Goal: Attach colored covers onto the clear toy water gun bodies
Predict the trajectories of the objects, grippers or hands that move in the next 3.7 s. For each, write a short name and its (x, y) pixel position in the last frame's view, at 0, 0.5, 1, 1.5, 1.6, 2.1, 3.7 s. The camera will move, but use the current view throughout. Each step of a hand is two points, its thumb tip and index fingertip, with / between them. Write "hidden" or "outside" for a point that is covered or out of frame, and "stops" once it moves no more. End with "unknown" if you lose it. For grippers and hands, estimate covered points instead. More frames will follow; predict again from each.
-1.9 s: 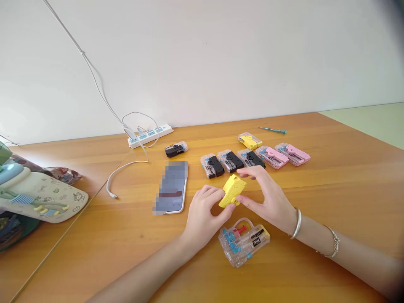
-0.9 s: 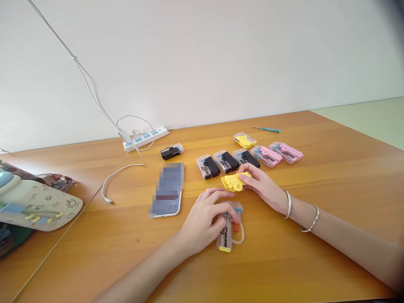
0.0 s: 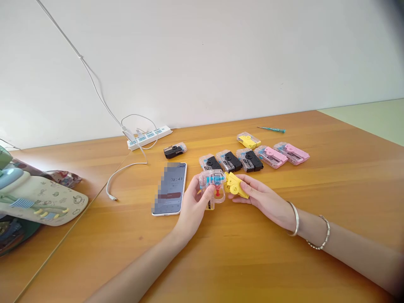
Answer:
yellow water gun cover: (235, 185) (232, 197) (233, 196) (233, 197) (233, 197) (233, 197) (238, 200)
clear water gun body with yellow end: (212, 186) (216, 192) (215, 196) (215, 196) (216, 196) (217, 197) (229, 198)
left hand: (214, 183)/(214, 177) (218, 189)/(216, 185) (218, 191)/(216, 191) (219, 191)/(216, 191) (220, 192)/(217, 191) (219, 190)/(219, 192) (232, 212)/(226, 209)
right hand: (239, 181)/(230, 180) (234, 197)/(235, 193) (234, 197)/(231, 191) (234, 198)/(231, 191) (234, 198)/(231, 192) (234, 198)/(230, 191) (231, 204)/(223, 191)

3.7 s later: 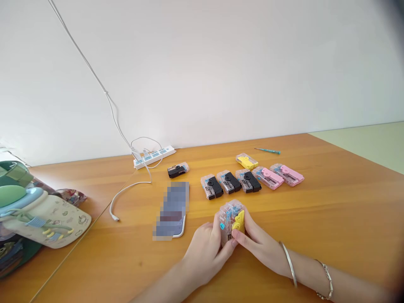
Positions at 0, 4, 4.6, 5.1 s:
yellow water gun cover: (239, 221) (230, 162) stops
clear water gun body with yellow end: (230, 220) (225, 163) stops
pink water gun cover: (292, 174) hidden (275, 146) (242, 163)
clear water gun body with pink end: (285, 174) hidden (269, 151) (232, 160)

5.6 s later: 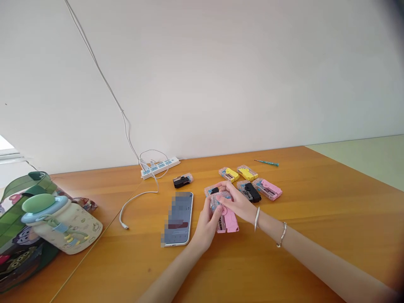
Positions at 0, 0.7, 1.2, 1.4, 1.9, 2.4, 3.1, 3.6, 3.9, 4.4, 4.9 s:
pink water gun cover: (230, 217) (238, 206) (238, 209) (239, 212) (239, 218) (238, 218) (244, 208) (244, 213) (246, 216) (245, 220) (246, 214)
clear water gun body with pink end: (221, 211) (224, 220) (224, 222) (227, 225) (226, 230) (225, 229) (233, 224) (233, 229) (233, 232) (229, 231) (236, 253)
small round pink cap: hidden (236, 212) (236, 214) (240, 218) (239, 224) (239, 223) (245, 212) (245, 217) (247, 221) (245, 226) (245, 219)
left hand: (222, 204)/(222, 199) (223, 208)/(224, 206) (225, 209)/(227, 206) (231, 217)/(229, 210) (228, 217)/(228, 207) (225, 212)/(229, 209) (229, 212)/(228, 203) (231, 220)/(228, 210) (237, 220)/(236, 209) (237, 222)/(233, 213) (242, 240)/(244, 233)
right hand: (217, 196)/(216, 188) (244, 202)/(241, 195) (240, 216)/(235, 202) (243, 218)/(235, 207) (240, 222)/(234, 212) (238, 220)/(237, 216) (243, 210)/(238, 206) (242, 215)/(237, 210) (241, 218)/(237, 213) (239, 221)/(239, 215) (240, 213)/(240, 208)

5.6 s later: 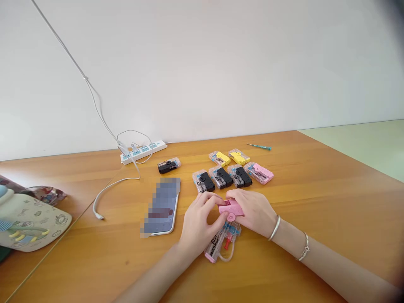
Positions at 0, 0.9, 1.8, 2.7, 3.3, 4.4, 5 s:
pink water gun cover: (230, 209) (220, 193) (222, 196) (221, 199) (220, 197) (223, 205) (222, 210)
small round pink cap: (231, 216) (224, 200) (227, 204) (227, 204) hidden hidden (228, 204)
left hand: (225, 211)/(225, 208) (221, 200)/(227, 203) (224, 206)/(227, 210) (223, 204)/(229, 209) (218, 201)/(224, 213) (221, 210)/(230, 203) (224, 205)/(229, 212)
right hand: (224, 212)/(227, 202) (231, 205)/(226, 201) (231, 205)/(229, 207) (230, 204)/(231, 207) (226, 200)/(225, 201) (236, 203)/(224, 201) (232, 207)/(225, 206)

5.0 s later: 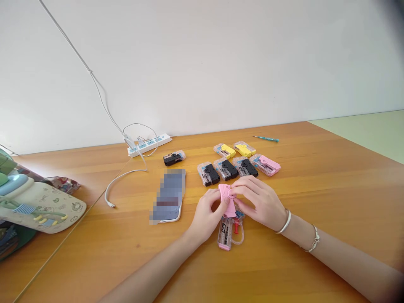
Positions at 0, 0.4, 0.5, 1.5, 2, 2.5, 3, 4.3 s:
left hand: (229, 196)/(234, 202) (231, 196)/(231, 210) (230, 198)/(230, 211) (225, 193)/(218, 209) (226, 193)/(234, 204) (226, 194)/(234, 203) (225, 192)/(232, 202) (230, 200)/(231, 212)
right hand: (237, 197)/(230, 196) (236, 200)/(234, 196) (236, 199)/(234, 197) (230, 194)/(232, 198) (239, 189)/(236, 193) (236, 193)/(233, 192) (237, 187)/(239, 189) (233, 197)/(236, 206)

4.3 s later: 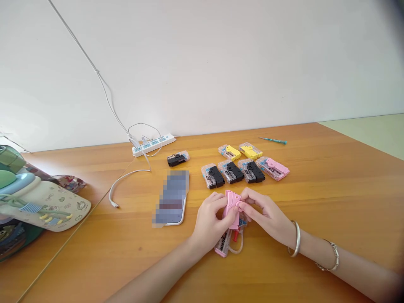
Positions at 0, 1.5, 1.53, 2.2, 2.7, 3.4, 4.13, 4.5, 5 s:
pink water gun cover: (233, 209) (231, 189) (231, 189) (233, 190) (235, 190) (236, 191) (237, 192) (245, 192) (247, 184)
small round pink cap: (240, 205) (271, 188) (271, 188) (258, 194) (239, 200) (238, 200) (239, 202) (243, 200) (243, 189)
left hand: (236, 205)/(236, 218) (227, 194)/(233, 195) (227, 194)/(233, 195) (230, 196)/(234, 198) (239, 206)/(239, 205) (236, 202)/(238, 207) (234, 204)/(236, 210) (237, 208)/(239, 200) (239, 233)/(240, 215)
right hand: (239, 202)/(242, 212) (264, 189)/(261, 187) (266, 189)/(262, 186) (256, 195)/(253, 193) (240, 201)/(243, 197) (238, 200)/(238, 199) (238, 202)/(238, 193) (245, 191)/(248, 189) (250, 183)/(252, 182)

